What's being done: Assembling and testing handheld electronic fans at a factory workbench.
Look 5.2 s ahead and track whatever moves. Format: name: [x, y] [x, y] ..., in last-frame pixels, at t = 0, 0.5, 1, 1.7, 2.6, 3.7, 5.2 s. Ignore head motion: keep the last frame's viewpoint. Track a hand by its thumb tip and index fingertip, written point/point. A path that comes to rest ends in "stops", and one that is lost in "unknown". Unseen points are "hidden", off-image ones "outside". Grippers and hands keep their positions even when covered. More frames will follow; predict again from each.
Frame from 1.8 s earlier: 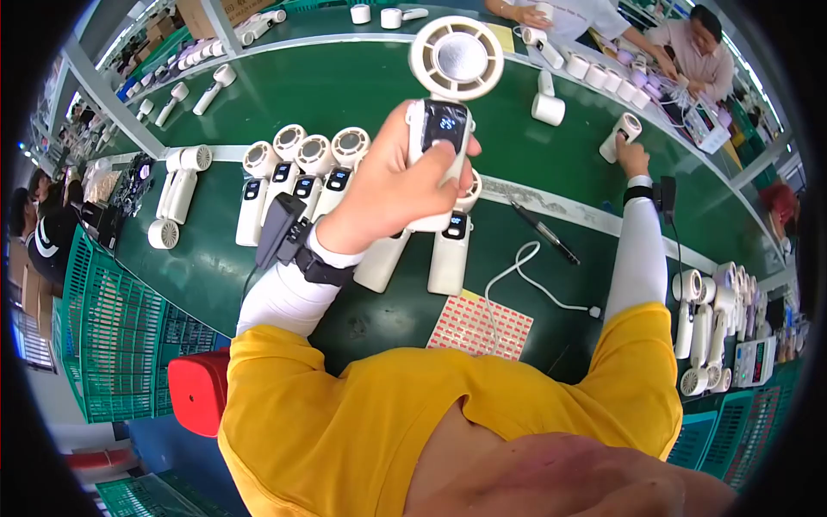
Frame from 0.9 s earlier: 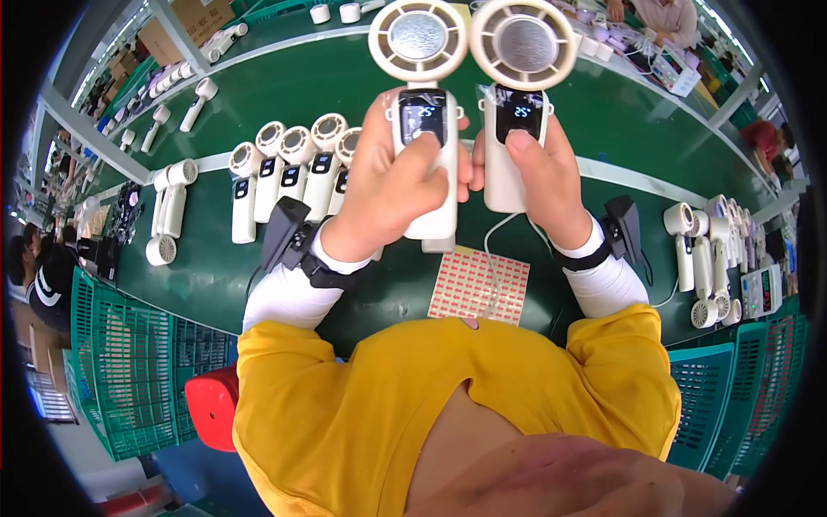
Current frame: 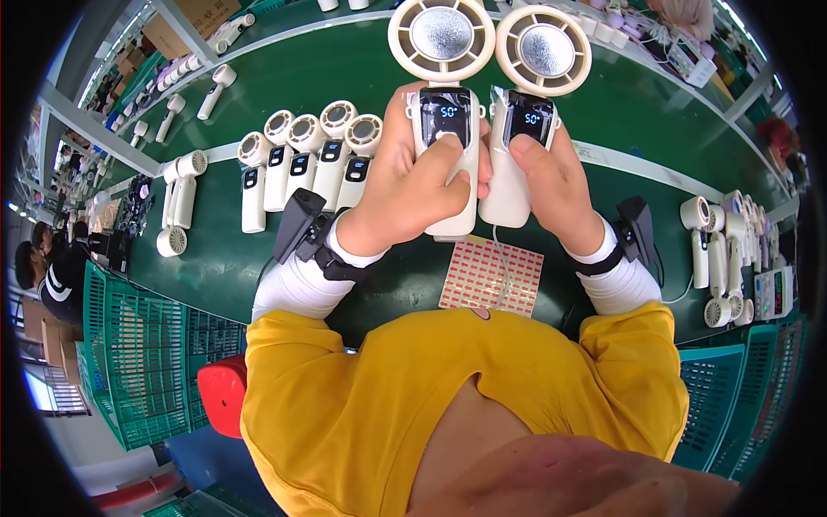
white handheld fan with display: [446, 121] [445, 120] [441, 123] [426, 117] [229, 189] stops
white handheld fan with display: [530, 121] [521, 119] [516, 122] [508, 121] [489, 169] stops
white handheld fan without display cover: [590, 60] [590, 60] [590, 60] [590, 60] [590, 60] [629, 74] [340, 87]
left hand: [465, 161]/[455, 92] [464, 165]/[451, 97] [459, 157]/[444, 102] [441, 149]/[434, 103] [231, 191]/[230, 187] [226, 201]/[217, 193] [363, 165]/[364, 112]
right hand: [523, 135]/[499, 106] [511, 134]/[493, 113] [506, 137]/[497, 112] [501, 135]/[490, 119] [492, 181]/[512, 202] [640, 85]/[654, 91] [546, 62]/[530, 44]

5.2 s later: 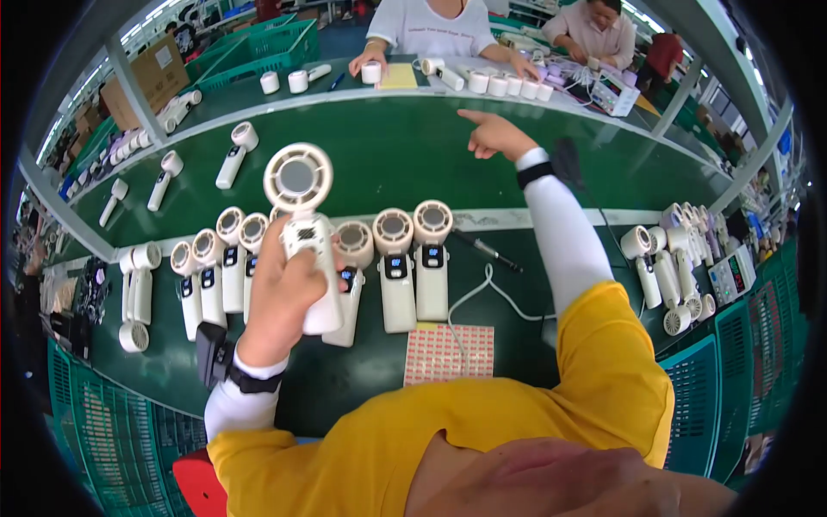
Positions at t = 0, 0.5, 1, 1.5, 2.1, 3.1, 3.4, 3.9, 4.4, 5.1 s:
white handheld fan without display cover: [306, 238] [210, 241] [203, 248] [204, 246] [161, 315] [96, 311] [100, 303] [104, 323] stops
white charging cable: [488, 280] [488, 280] [488, 280] [488, 280] [488, 280] [488, 280] [488, 280] [488, 280] [489, 293] [523, 287]
left hand: [318, 276]/[314, 223] [221, 264]/[210, 228] [201, 260]/[200, 232] [209, 256]/[208, 229] [185, 319]/[168, 274] [100, 319]/[89, 322] [104, 323]/[89, 319] [315, 310]/[326, 292] [452, 341]/[449, 332] [504, 356]/[510, 348]
right hand: [474, 139]/[459, 123] [470, 119]/[460, 97] [467, 115]/[461, 94] [462, 137]/[456, 132] [494, 161]/[490, 162] [527, 172]/[524, 173] [587, 152]/[584, 152] [619, 175]/[613, 165] [472, 269]/[479, 265] [495, 203]/[491, 190]

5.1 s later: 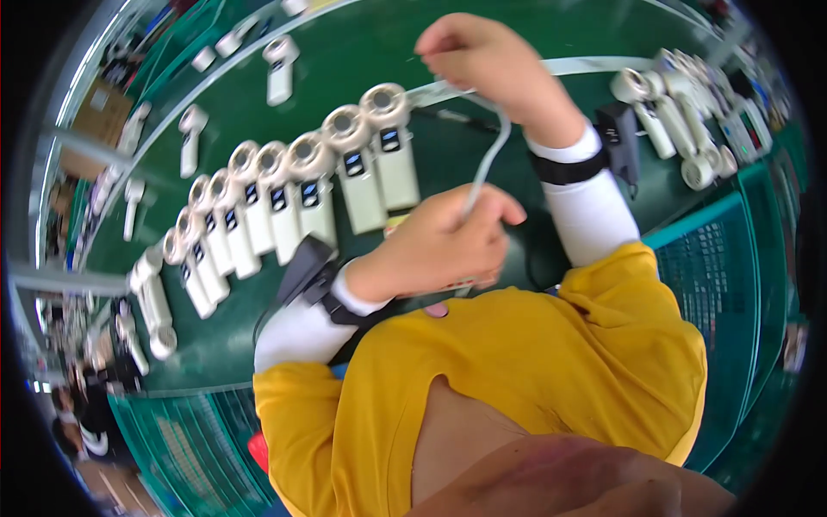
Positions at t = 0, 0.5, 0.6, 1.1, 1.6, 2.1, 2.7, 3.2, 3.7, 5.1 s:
white handheld fan with display: [390, 141] [390, 141] [390, 141] [395, 145] [389, 110] [324, 102] [367, 138] [388, 128] [225, 475] [300, 137]
white charging cable: [498, 140] [500, 165] [490, 96] [469, 129] [455, 152] [465, 108] [477, 122] [443, 163] [385, 86] [425, 192]
left hand: [495, 226]/[503, 216] [321, 196]/[335, 168] [335, 188]/[352, 151] [230, 186]/[223, 154] [357, 134]/[347, 126] [367, 134]/[355, 130] [400, 185]/[367, 152] [430, 181]/[406, 130] [213, 507]/[121, 443] [299, 149]/[334, 73]
right hand: [437, 58]/[433, 48] [425, 93]/[416, 70] [360, 158]/[336, 131] [386, 147]/[398, 126] [381, 103]/[376, 114] outside outside outside [359, 87]/[361, 67] [401, 136]/[424, 149]

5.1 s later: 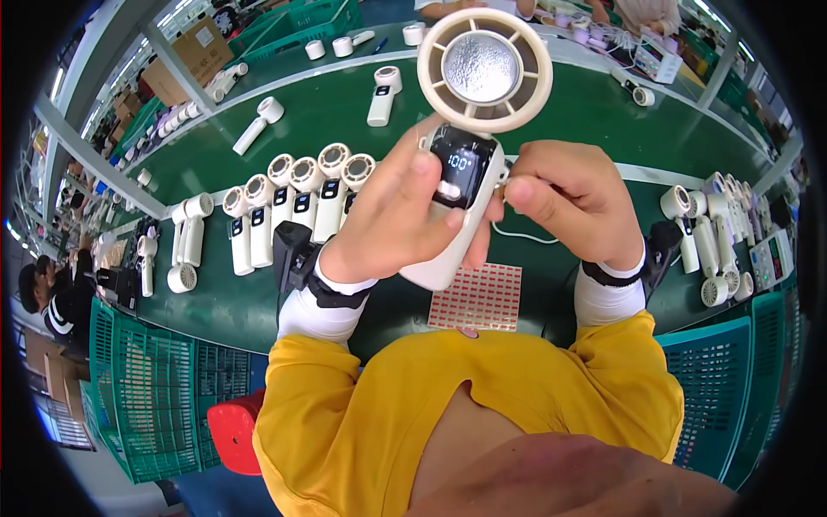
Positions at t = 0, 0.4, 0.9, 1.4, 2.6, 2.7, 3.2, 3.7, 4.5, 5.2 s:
white handheld fan with display: [461, 165] [452, 152] [337, 108] [450, 339] [607, 98] stops
white handheld fan with display: [440, 195] [440, 195] [440, 195] [440, 195] [437, 200] [457, 199] [528, 203] [529, 199] [164, 359] [477, 157]
white charging cable: [514, 234] [503, 226] [536, 185] [568, 174] [604, 200] [595, 201] [560, 246] [552, 223] [537, 188] [515, 236]
left hand: [447, 172]/[474, 129] [464, 174]/[449, 96] [313, 117]/[344, 79] [204, 372]/[190, 314] [442, 226]/[417, 220] [468, 225]/[444, 222] [528, 242]/[496, 196] [523, 259]/[517, 171] [189, 396]/[116, 313] [449, 182]/[492, 146]
right hand: [512, 192]/[517, 206] [492, 159]/[506, 186] [600, 119]/[582, 134] [724, 166]/[695, 154] [802, 258]/[792, 225] [783, 230]/[756, 191] [626, 123]/[581, 79] [621, 128]/[592, 90] [638, 92]/[603, 94] [522, 198]/[526, 213]

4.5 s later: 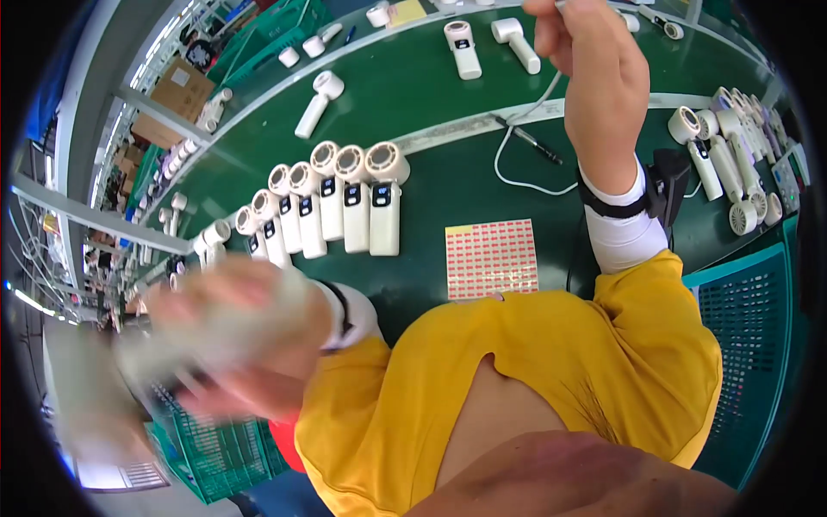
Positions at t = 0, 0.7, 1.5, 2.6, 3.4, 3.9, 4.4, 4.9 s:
white handheld fan with display: [181, 362] [205, 180] [233, 166] [198, 389] [452, 38] [477, 42] stops
white handheld fan with display: [600, 22] [600, 22] [600, 22] [600, 22] [600, 22] [629, 30] [404, 12] [263, 171]
white charging cable: [507, 136] [506, 189] [524, 192] [536, 123] [544, 115] [539, 126] [539, 126] [551, 116]
left hand: [204, 388]/[142, 336] [389, 158]/[433, 108] [432, 168]/[434, 101] [218, 361]/[186, 275] [458, 62]/[444, 59] [471, 62]/[464, 65] [454, 43]/[446, 34] [349, 152]/[337, 130]
right hand: [567, 2]/[534, 19] [457, 154]/[484, 165] [484, 150]/[524, 158] [672, 27]/[644, 63] [565, 25]/[570, 50] [618, 27]/[628, 39] [536, 42]/[542, 45] [593, 64]/[599, 68]

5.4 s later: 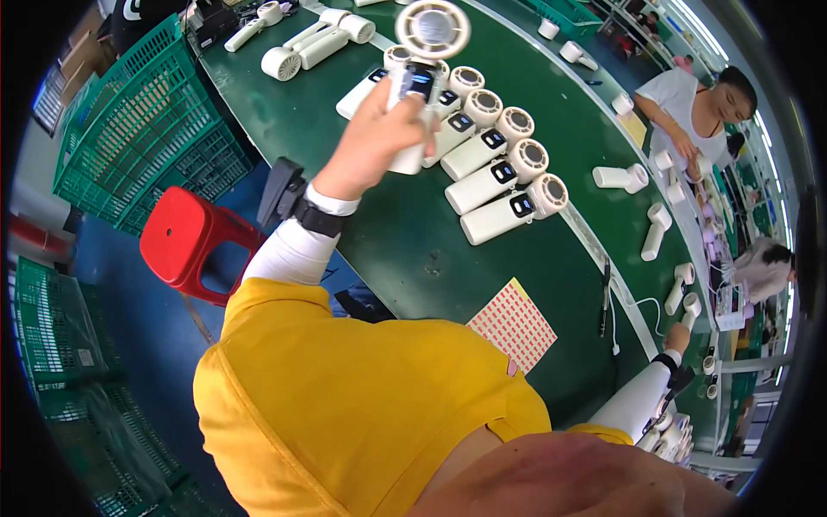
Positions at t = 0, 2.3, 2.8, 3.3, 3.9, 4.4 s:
white handheld fan with display: [417, 84] [319, 49] [343, 38] stops
white charging cable: [633, 305] hidden hidden hidden [619, 404] [612, 293]
left hand: [421, 113]/[432, 92] [317, 64]/[305, 50] [351, 24]/[350, 3] [332, 54]/[328, 49] [344, 31]/[332, 23] [549, 151]/[558, 150]

